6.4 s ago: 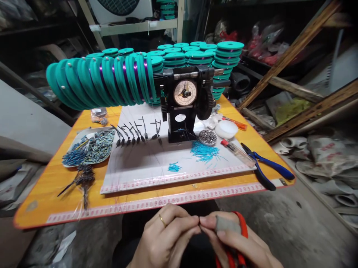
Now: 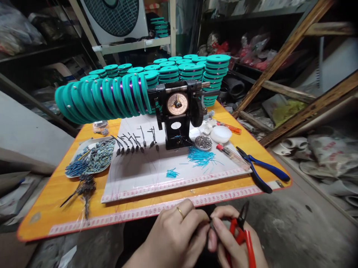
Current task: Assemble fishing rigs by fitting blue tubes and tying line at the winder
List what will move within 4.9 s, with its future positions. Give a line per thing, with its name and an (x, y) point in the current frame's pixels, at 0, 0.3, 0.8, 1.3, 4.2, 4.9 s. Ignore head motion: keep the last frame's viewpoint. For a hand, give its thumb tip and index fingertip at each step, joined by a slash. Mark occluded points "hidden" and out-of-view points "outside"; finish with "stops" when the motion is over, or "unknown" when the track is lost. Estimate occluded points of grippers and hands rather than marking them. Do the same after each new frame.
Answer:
red-handled scissors: (241, 231) (245, 227) (260, 242) (244, 234) hidden hidden
left hand: (201, 225)/(207, 225) (210, 210)/(216, 209) (208, 198)/(213, 203) (209, 198)/(213, 205) (107, 249)/(120, 239) (168, 235)/(178, 235)
right hand: (213, 214)/(209, 218) (217, 211)/(216, 212) (236, 219)/(236, 208) (227, 216)/(226, 204) unknown

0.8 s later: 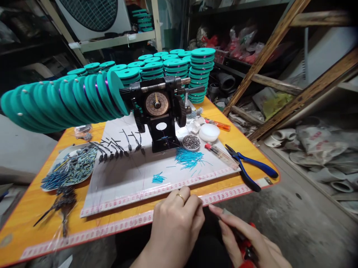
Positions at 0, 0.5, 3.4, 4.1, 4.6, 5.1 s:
red-handled scissors: (246, 249) (231, 241) hidden hidden (219, 255) (230, 241)
left hand: (195, 203)/(200, 208) (196, 203)/(200, 210) outside/(93, 263) (147, 253)/(157, 253) (177, 249)/(186, 238) (191, 232)/(204, 224)
right hand: (224, 224)/(222, 214) (214, 221)/(212, 210) unknown

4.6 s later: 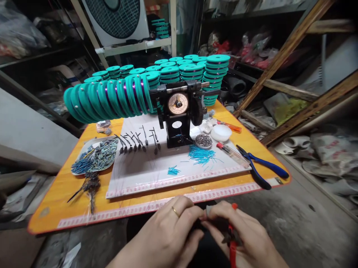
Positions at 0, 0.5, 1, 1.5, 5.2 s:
red-handled scissors: (232, 237) (243, 226) (253, 222) (258, 231) hidden
left hand: (194, 229)/(204, 218) (206, 216)/(218, 210) (203, 201)/(208, 206) (207, 195)/(212, 198) (169, 228)/(176, 231)
right hand: (216, 226)/(208, 223) (226, 215)/(219, 209) (229, 206)/(230, 199) (238, 214)/(237, 207) unknown

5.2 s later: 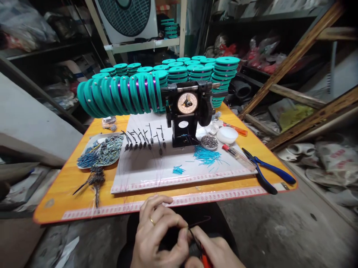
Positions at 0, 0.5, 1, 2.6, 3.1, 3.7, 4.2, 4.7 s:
red-handled scissors: hidden hidden (229, 245) (158, 243) (177, 243) (216, 244) (234, 232) (262, 235)
left hand: (174, 226)/(182, 229) (133, 225)/(147, 212) (144, 231)/(153, 227) (120, 226)/(128, 226) outside (170, 227)/(178, 225) (196, 210)/(196, 211) (205, 195)/(206, 200)

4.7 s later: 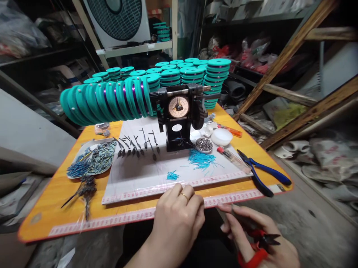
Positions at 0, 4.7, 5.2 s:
left hand: (200, 203)/(201, 207) (118, 243)/(135, 239) (138, 247)/(149, 248)

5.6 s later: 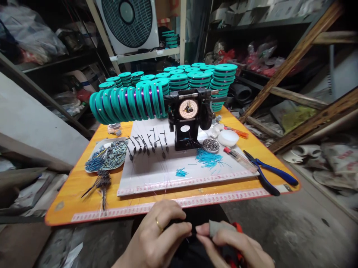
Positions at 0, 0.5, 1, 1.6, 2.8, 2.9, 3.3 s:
red-handled scissors: hidden (232, 234) (268, 234) (253, 231) (247, 231) (248, 231) (253, 230)
left hand: (183, 229)/(192, 229) (202, 215)/(209, 211) (216, 196)/(218, 201) (216, 195)/(219, 203) (199, 201)/(203, 202) (198, 201)/(203, 202) (196, 202)/(201, 205)

